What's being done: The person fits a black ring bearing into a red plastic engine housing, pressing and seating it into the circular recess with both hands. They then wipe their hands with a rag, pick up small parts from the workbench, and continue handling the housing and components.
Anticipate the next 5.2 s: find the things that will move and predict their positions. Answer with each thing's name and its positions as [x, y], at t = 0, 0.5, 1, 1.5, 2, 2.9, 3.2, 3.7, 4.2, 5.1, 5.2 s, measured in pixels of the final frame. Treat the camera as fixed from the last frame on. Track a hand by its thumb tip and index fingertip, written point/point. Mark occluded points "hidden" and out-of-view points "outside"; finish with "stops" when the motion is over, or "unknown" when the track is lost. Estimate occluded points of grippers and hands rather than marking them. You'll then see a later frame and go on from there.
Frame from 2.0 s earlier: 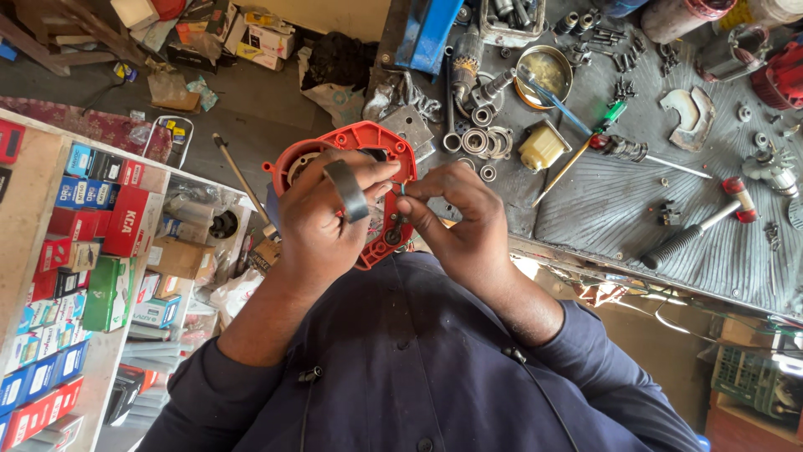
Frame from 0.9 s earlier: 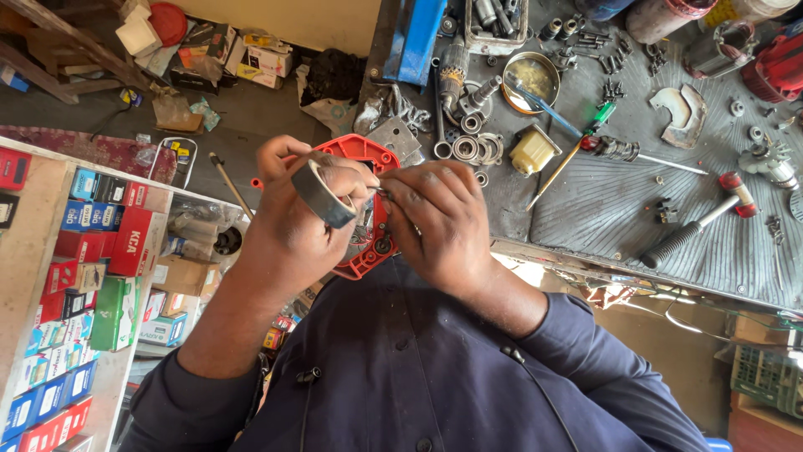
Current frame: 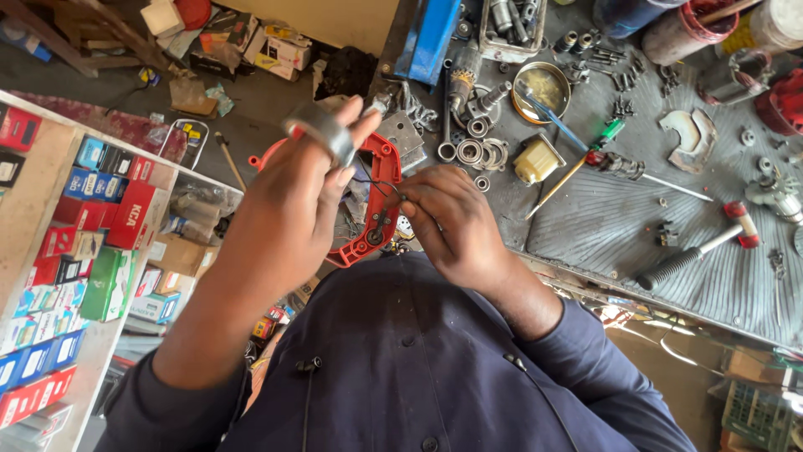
black electrical tape roll: [320, 134] [379, 244] [412, 251] [412, 247] [381, 196] [405, 215] [427, 181] [399, 170] [410, 212] [412, 176] [394, 163]
left hand: [343, 169]/[358, 120] [399, 295]/[365, 266] [440, 293]/[409, 267] [428, 282]/[406, 252] [395, 225]/[375, 205] [425, 248]/[402, 219] [407, 226]/[414, 181] [404, 199]/[400, 182] [379, 192]/[384, 181] [415, 218]/[396, 175] [400, 203]/[388, 172]
right hand: [401, 208]/[392, 193] [450, 208]/[461, 183] [443, 250]/[443, 236] [440, 229]/[442, 223] [417, 197]/[407, 150] [409, 194]/[414, 184] [420, 199]/[411, 193] [416, 192]/[425, 172] [414, 191]/[416, 182] [413, 205]/[410, 193] [412, 204]/[417, 193]

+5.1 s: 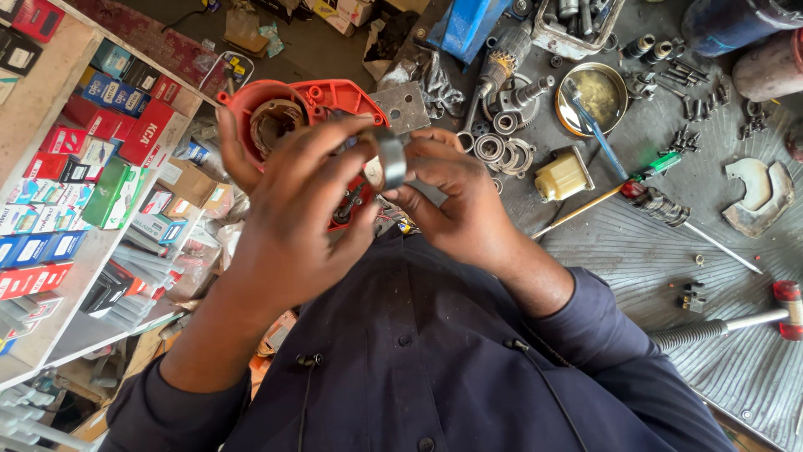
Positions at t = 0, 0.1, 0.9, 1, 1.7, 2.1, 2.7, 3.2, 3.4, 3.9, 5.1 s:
black electrical tape roll: [384, 159] [371, 140] [363, 173] [370, 192] [365, 137] [373, 129] [389, 124] [352, 174] [347, 179] [343, 191] [332, 181]
left hand: [377, 210]/[365, 155] [370, 187]/[360, 149] [349, 194]/[341, 185] [376, 222]/[354, 205] [355, 176]/[356, 150] [391, 181]/[358, 145] [383, 176]/[367, 129] [354, 139]/[355, 143] [353, 149]/[355, 141] [342, 228]/[340, 199] [341, 205]/[320, 175]
right hand: [383, 194]/[383, 179] [385, 192]/[392, 181] [395, 175]/[400, 166] [391, 176]/[397, 169] [389, 172]/[398, 164] [394, 174]/[401, 156] [398, 170]/[409, 131] [379, 171]/[379, 157] [378, 172]/[375, 162] [379, 177]/[379, 166] [376, 188]/[383, 187]

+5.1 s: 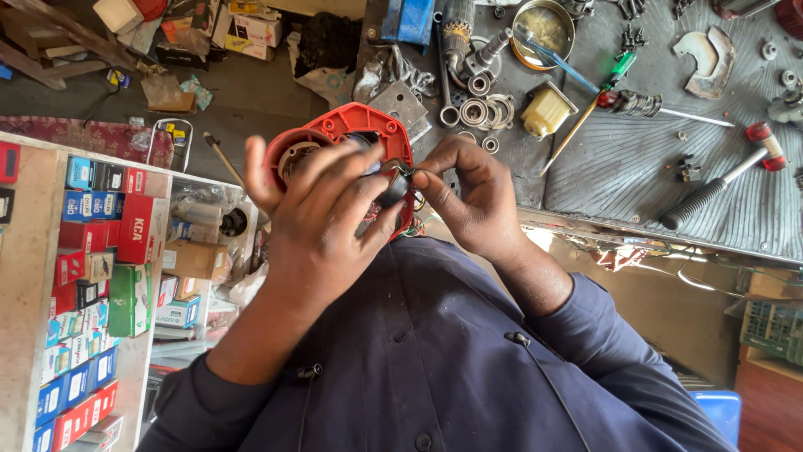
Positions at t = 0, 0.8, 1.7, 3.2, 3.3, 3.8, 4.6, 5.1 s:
black electrical tape roll: [388, 188] [389, 187] [389, 192] [396, 204] [400, 208] [406, 253] hidden hidden
left hand: [400, 206]/[380, 187] [388, 232]/[380, 205] [411, 218]/[387, 169] [430, 215]/[392, 155] [432, 220]/[395, 174] [423, 251]/[407, 238] [431, 265]/[420, 261] [383, 288]/[374, 282]
right hand: [417, 180]/[422, 177] [408, 193]/[419, 186] [402, 204]/[416, 198] [428, 196]/[418, 184] [427, 206]/[416, 190] [409, 227]/[419, 209] [401, 234]/[412, 215] [388, 184]/[395, 180]

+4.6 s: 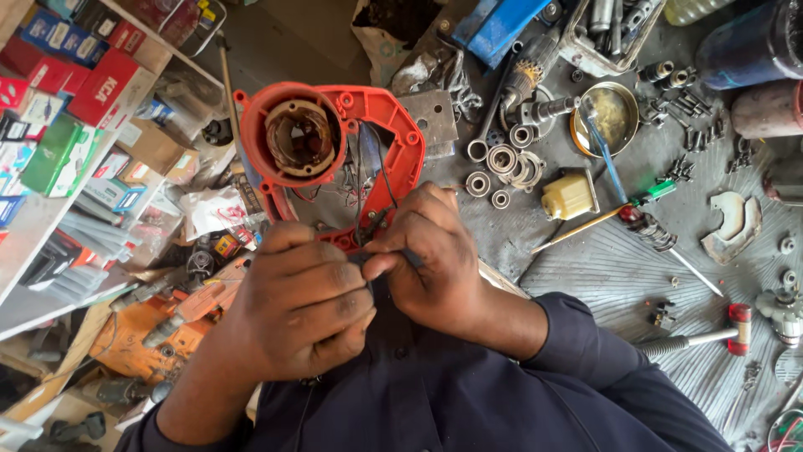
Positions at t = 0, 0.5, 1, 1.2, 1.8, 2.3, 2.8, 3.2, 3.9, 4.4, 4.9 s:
black electrical tape roll: hidden hidden [235, 220] [287, 235] [343, 202] [337, 193] [330, 183] [324, 174] [414, 310] [476, 222] [494, 222]
left hand: [372, 317]/[362, 307] [301, 328]/[297, 312] [193, 230]/[268, 225] [319, 243]/[334, 208] [376, 224]/[365, 212] unknown
right hand: [360, 262]/[380, 249] [373, 204]/[382, 204] [411, 242]/[404, 231] [408, 232]/[402, 227] [387, 247]/[389, 233] [376, 255]/[380, 228] [390, 276]/[378, 240] [429, 221]/[447, 212] [447, 271]/[437, 228] [478, 246]/[481, 224] [479, 241]/[490, 216]

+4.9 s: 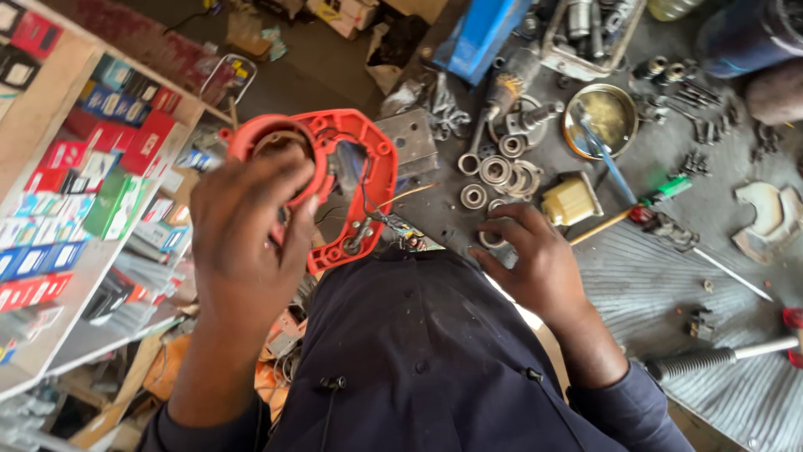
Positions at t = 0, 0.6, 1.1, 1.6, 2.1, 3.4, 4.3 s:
red plastic motor housing with wires: [320, 182] [327, 183] [324, 188] [329, 185] [336, 188] [329, 189] [324, 184]
left hand: [316, 199]/[305, 163] [273, 131]/[276, 103] [314, 157]/[294, 112] [329, 165]/[312, 115] [327, 150]/[313, 108] [303, 166]/[292, 145] [266, 159]/[254, 149]
right hand: [475, 254]/[484, 228] [349, 142]/[355, 114] [350, 126]/[351, 111] [351, 133]/[356, 118] [357, 126]/[370, 115] [353, 123]/[357, 95] [357, 127]/[355, 92]

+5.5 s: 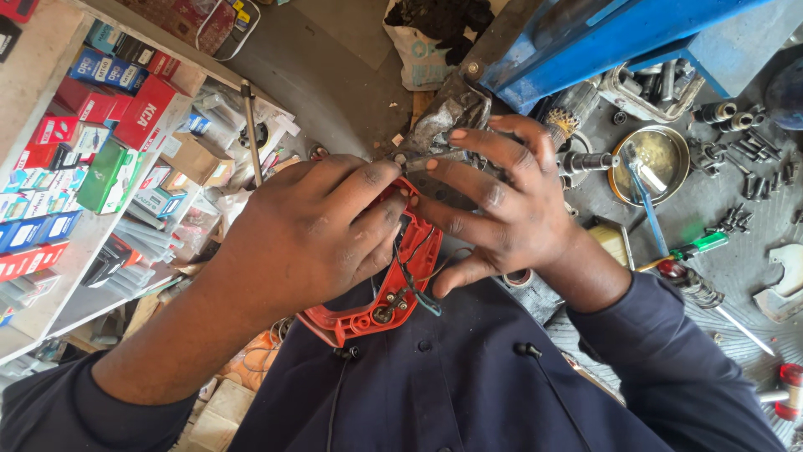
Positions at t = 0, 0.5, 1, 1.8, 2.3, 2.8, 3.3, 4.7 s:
red plastic motor housing with wires: [373, 257] [371, 258] [354, 261] [354, 261] [354, 261] [351, 252] [376, 271] [383, 260]
left hand: [389, 228]/[386, 202] [382, 224]/[393, 196] [410, 292]/[394, 258] [427, 299]/[426, 286] [392, 285]/[388, 278] [413, 273]/[397, 255] [407, 221]/[413, 195] [406, 215]/[402, 183]
right hand: [425, 303]/[424, 206] [470, 281]/[444, 200] [442, 322]/[448, 276] [478, 275]/[506, 268] [452, 226]/[463, 213] [446, 220]/[434, 210] [454, 233]/[447, 219] [417, 251]/[426, 211]

